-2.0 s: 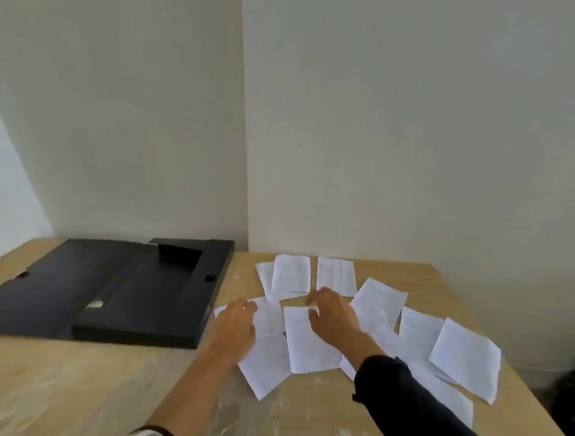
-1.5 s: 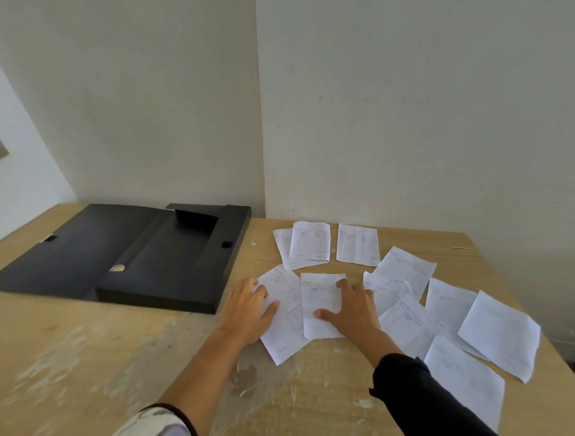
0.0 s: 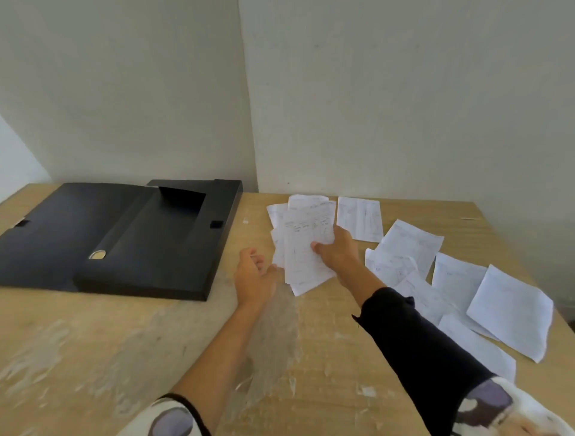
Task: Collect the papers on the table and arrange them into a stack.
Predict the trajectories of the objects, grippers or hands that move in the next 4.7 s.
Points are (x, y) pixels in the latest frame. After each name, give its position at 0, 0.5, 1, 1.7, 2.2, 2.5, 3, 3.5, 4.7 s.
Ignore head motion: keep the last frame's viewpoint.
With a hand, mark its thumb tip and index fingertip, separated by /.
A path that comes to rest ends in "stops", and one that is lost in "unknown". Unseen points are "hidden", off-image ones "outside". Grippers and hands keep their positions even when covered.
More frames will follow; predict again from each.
stack of white paper slips: (307, 245) (303, 222) (311, 225) (319, 227) (331, 237) (354, 274) (375, 292) (379, 296) (358, 295)
white paper slip: (360, 218) (360, 218) (362, 213) (326, 222) hidden hidden hidden hidden hidden
white paper slip: (425, 300) (425, 300) (425, 300) (425, 300) (425, 300) (386, 322) (391, 344) hidden hidden
white paper slip: (456, 282) (456, 282) (456, 282) (456, 282) (456, 282) (456, 282) (456, 282) (456, 282) (415, 277)
white paper slip: (481, 351) (481, 351) (481, 351) (481, 351) (481, 351) (481, 351) (432, 357) (403, 339) (396, 326)
left hand: (276, 264)/(258, 248) (294, 236)/(282, 214) (295, 230)/(295, 220) (301, 232)/(305, 222) (315, 244)/(318, 232) (335, 279)/(340, 274) (344, 284)/(340, 292) (348, 289)/(342, 296) (343, 297)/(324, 273)
right hand: (313, 241)/(319, 231) (307, 228)/(328, 211) (338, 211)/(339, 215) (350, 231)/(348, 221) (411, 284)/(400, 268) (402, 310)/(397, 288) (412, 319)/(410, 295) (405, 280)/(398, 276) (410, 288)/(430, 265)

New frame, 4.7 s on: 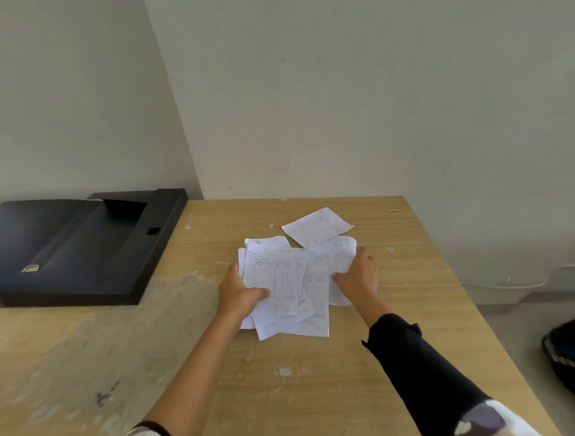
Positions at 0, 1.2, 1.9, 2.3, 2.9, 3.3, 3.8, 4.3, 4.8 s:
stack of white paper slips: (280, 286) (244, 240) (265, 227) (266, 220) stops
white paper slip: (317, 227) (300, 208) hidden hidden hidden hidden hidden hidden hidden
white paper slip: (338, 265) (309, 244) hidden hidden hidden hidden hidden hidden hidden
white paper slip: (314, 310) (274, 259) hidden hidden hidden hidden hidden hidden hidden
left hand: (269, 289)/(253, 268) (234, 248)/(224, 230) (255, 237)/(244, 218) (254, 234)/(246, 208) (255, 226)/(253, 213) (254, 222)/(254, 214) (255, 220)/(254, 207) (254, 216)/(257, 210) (254, 223)/(257, 222)
right hand: (336, 277)/(355, 254) (304, 231)/(314, 223) (290, 224)/(291, 219) (294, 239)/(301, 202) (290, 231)/(292, 209) (285, 226)/(286, 214) (292, 211)/(277, 186) (293, 213)/(277, 184) (285, 228)/(278, 215)

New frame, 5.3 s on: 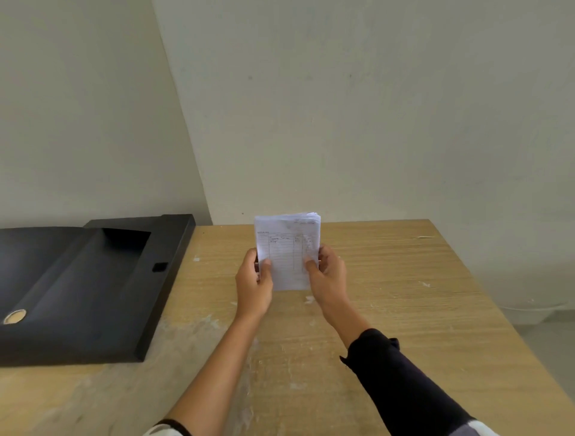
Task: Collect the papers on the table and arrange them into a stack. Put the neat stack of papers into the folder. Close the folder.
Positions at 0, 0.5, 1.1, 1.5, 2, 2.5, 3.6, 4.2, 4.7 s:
black box folder: (84, 289) (84, 289) (84, 289) (84, 289) (84, 289) (84, 289) (57, 294) (97, 279) (109, 282)
stack of white paper slips: (287, 251) (145, 276) (77, 271) (111, 271) (124, 271) (113, 273) (113, 273) hidden hidden
left hand: (269, 255)/(272, 252) (128, 283)/(130, 271) (62, 276)/(69, 266) (108, 272)/(102, 263) (120, 266)/(126, 264) (11, 303)/(40, 288) outside outside (15, 335)/(31, 317)
right hand: (306, 257)/(303, 251) (180, 273)/(179, 263) (140, 270)/(143, 257) (148, 272)/(154, 254) (147, 273)/(156, 256) (85, 312)/(89, 299) (71, 324)/(68, 311) (137, 271)/(149, 248) (132, 287)/(153, 273)

